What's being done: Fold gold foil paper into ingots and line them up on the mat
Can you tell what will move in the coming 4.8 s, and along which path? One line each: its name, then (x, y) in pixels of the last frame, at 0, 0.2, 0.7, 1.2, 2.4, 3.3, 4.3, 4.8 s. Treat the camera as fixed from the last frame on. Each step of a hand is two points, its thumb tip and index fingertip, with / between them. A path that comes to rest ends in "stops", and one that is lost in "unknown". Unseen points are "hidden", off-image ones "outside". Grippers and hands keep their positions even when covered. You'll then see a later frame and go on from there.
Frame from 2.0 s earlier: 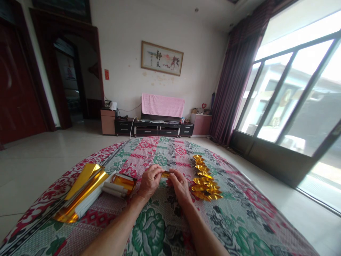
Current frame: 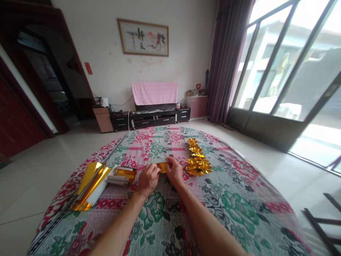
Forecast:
left hand: (158, 172)/(160, 174) (159, 173)/(160, 175) (158, 173)/(160, 174) (157, 173)/(161, 172) (157, 169)/(160, 169) (155, 170)/(158, 169) (159, 172)/(160, 176) (162, 178)/(165, 178)
right hand: (168, 165)/(166, 159) (168, 166)/(165, 161) (171, 172)/(166, 170) (169, 171)/(165, 173) stops

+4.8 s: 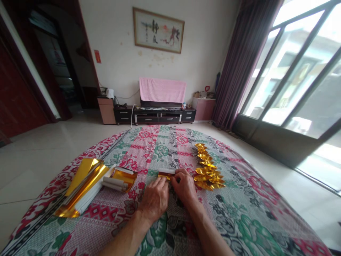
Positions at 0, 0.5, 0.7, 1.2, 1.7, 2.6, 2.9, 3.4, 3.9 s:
small gold foil sheet: (166, 175) (167, 175) (167, 175) (167, 173) (168, 169) stops
left hand: (166, 188)/(169, 187) (166, 187)/(169, 185) (166, 187)/(169, 184) (166, 185)/(169, 180) (166, 179)/(169, 175) stops
right hand: (175, 177)/(172, 180) (175, 177)/(173, 180) (175, 177)/(173, 180) (175, 175)/(174, 179) (176, 171)/(173, 174) (176, 170)/(173, 173) (176, 169)/(173, 174) (175, 169)/(173, 172) (174, 167)/(172, 170)

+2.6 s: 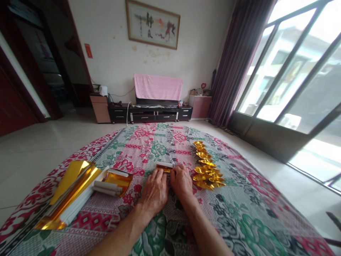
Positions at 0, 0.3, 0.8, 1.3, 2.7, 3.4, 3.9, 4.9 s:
left hand: (165, 181)/(167, 176) (165, 182)/(167, 175) (165, 182)/(167, 176) (165, 182)/(167, 175) (165, 183)/(166, 173) (165, 182)/(167, 172) (165, 182)/(167, 172) (158, 166)/(158, 166)

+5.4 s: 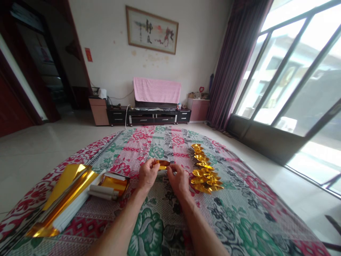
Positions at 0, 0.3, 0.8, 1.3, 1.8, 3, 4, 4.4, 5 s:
small gold foil sheet: (163, 165) (163, 162) (163, 162) (164, 167) (164, 168) (170, 174) stops
left hand: (159, 164)/(160, 161) (160, 161)/(158, 156) (162, 161)/(163, 165) (162, 164)/(165, 164) (163, 165)/(165, 164) (168, 173)/(168, 180) stops
right hand: (170, 168)/(168, 168) (168, 165)/(169, 165) (166, 167)/(173, 157) (167, 166)/(163, 167) (167, 167)/(163, 167) (172, 162)/(169, 165) (171, 161)/(169, 164) (171, 162)/(170, 164) (168, 166)/(170, 161)

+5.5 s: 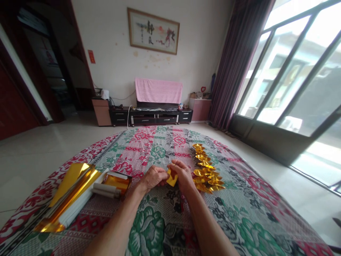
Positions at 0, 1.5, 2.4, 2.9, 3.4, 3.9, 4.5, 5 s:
small gold foil sheet: (172, 177) (170, 167) (170, 165) (171, 166) (170, 165) (170, 165) (168, 165) (166, 165)
left hand: (168, 176)/(168, 181) (167, 170)/(170, 175) (166, 165)/(169, 170) (166, 165)/(168, 170) (163, 166)/(165, 172) (161, 164)/(162, 171) (167, 164)/(165, 161) (164, 163)/(163, 163)

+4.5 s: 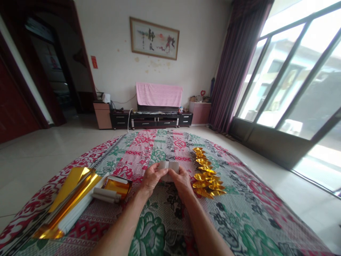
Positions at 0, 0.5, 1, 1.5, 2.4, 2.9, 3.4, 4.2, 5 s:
small gold foil sheet: (168, 169) (166, 169) (165, 168) (166, 169) (163, 168) (163, 168) (165, 171) (164, 173) (167, 177)
left hand: (167, 169)/(165, 165) (164, 167)/(164, 167) (164, 168)/(164, 168) (164, 168)/(163, 168) (163, 169)/(163, 168) (165, 169)/(165, 167) (165, 170)/(167, 169) (161, 173)/(162, 161) (163, 179)/(166, 178)

